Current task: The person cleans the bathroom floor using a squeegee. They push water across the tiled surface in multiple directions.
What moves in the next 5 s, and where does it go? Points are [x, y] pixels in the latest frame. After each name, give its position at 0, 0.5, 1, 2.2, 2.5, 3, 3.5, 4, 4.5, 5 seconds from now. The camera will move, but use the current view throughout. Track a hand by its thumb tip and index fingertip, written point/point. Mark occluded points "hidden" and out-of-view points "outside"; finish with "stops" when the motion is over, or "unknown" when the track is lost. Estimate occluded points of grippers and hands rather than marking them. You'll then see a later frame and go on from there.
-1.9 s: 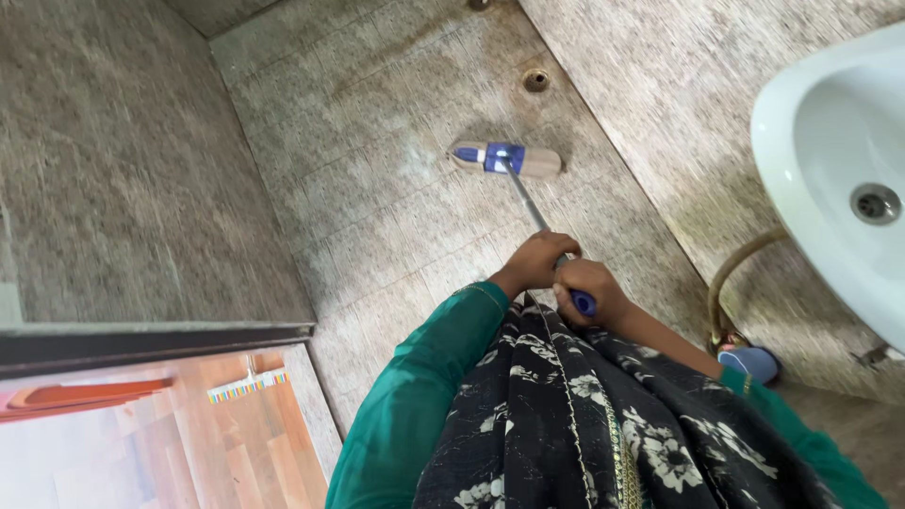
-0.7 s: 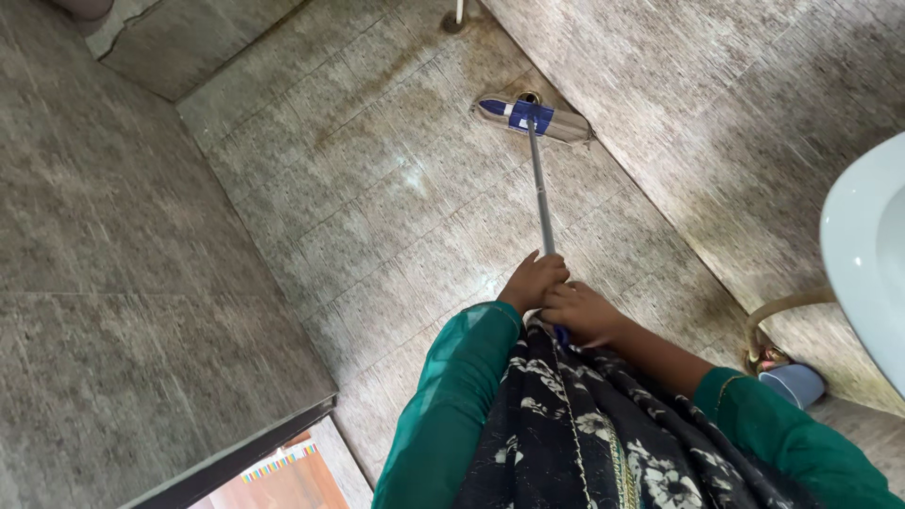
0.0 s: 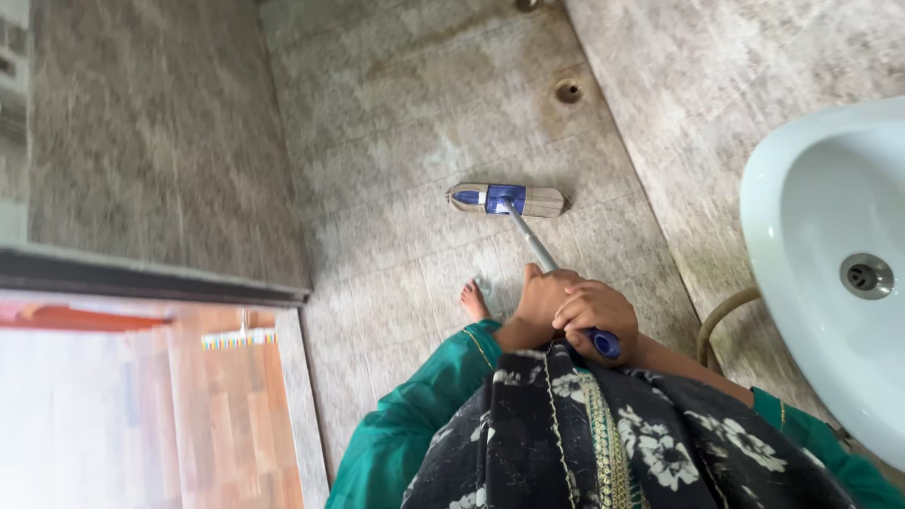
blue and grey flat mop with long handle: [523, 229] [489, 159] [481, 73] [430, 166] [424, 104] [423, 124] [444, 204] [406, 158] [367, 104] [397, 173]
left hand: [580, 296]/[574, 297] [570, 249]/[564, 245] [518, 194]/[526, 184] [535, 254]/[535, 237] [516, 182]/[511, 177] [481, 234]/[482, 225] [516, 254]/[514, 249] [512, 235]/[508, 218] [445, 190]/[444, 184] [476, 235]/[470, 231]
right hand: [568, 332]/[574, 331] [540, 257]/[558, 254] [521, 208]/[514, 199] [508, 261]/[521, 253] [484, 181]/[495, 182] [496, 252]/[476, 245] [517, 298]/[520, 291] [510, 247]/[503, 248] [452, 218]/[443, 213] [475, 266]/[473, 258]

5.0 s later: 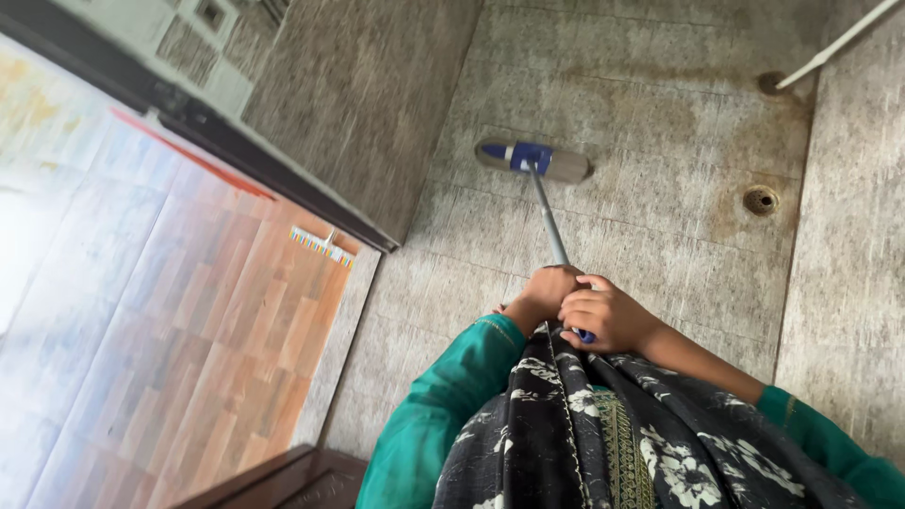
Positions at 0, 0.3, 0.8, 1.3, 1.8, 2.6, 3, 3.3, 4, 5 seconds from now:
blue and grey flat mop with long handle: [543, 198] [543, 265] [531, 178] [529, 101] [536, 182] [577, 208] [578, 109] [577, 86] [570, 231] [559, 106]
left hand: [577, 295]/[573, 287] [599, 346]/[584, 333] [599, 295]/[599, 274] [567, 220]/[567, 215] [577, 294]/[583, 286] [631, 334]/[632, 315] [620, 221]/[622, 210] [586, 225]/[588, 225] [623, 311]/[618, 296] [607, 209]/[603, 207]
right hand: [565, 335]/[567, 326] [588, 378]/[603, 373] [592, 306]/[594, 304] [560, 253]/[556, 246] [562, 323]/[570, 321] [612, 351]/[627, 350] [597, 231]/[603, 229] [586, 260]/[569, 239] [618, 335]/[631, 339] [574, 225]/[590, 232]

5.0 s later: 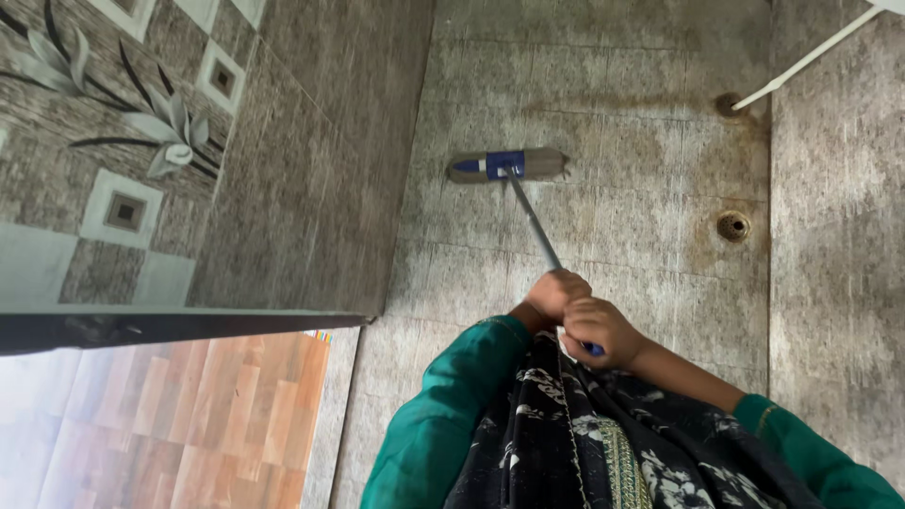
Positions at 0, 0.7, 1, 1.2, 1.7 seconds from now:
blue and grey flat mop with long handle: [525, 202] [546, 313] [573, 352] [555, 313] [522, 188]
left hand: [588, 300]/[584, 299] [590, 386]/[590, 367] outside/[614, 474] [606, 480]/[617, 471] [607, 313]/[622, 306]
right hand: [560, 338]/[578, 343] [586, 437]/[599, 434] [634, 473]/[647, 469] [623, 459]/[639, 447] [561, 277]/[564, 270]

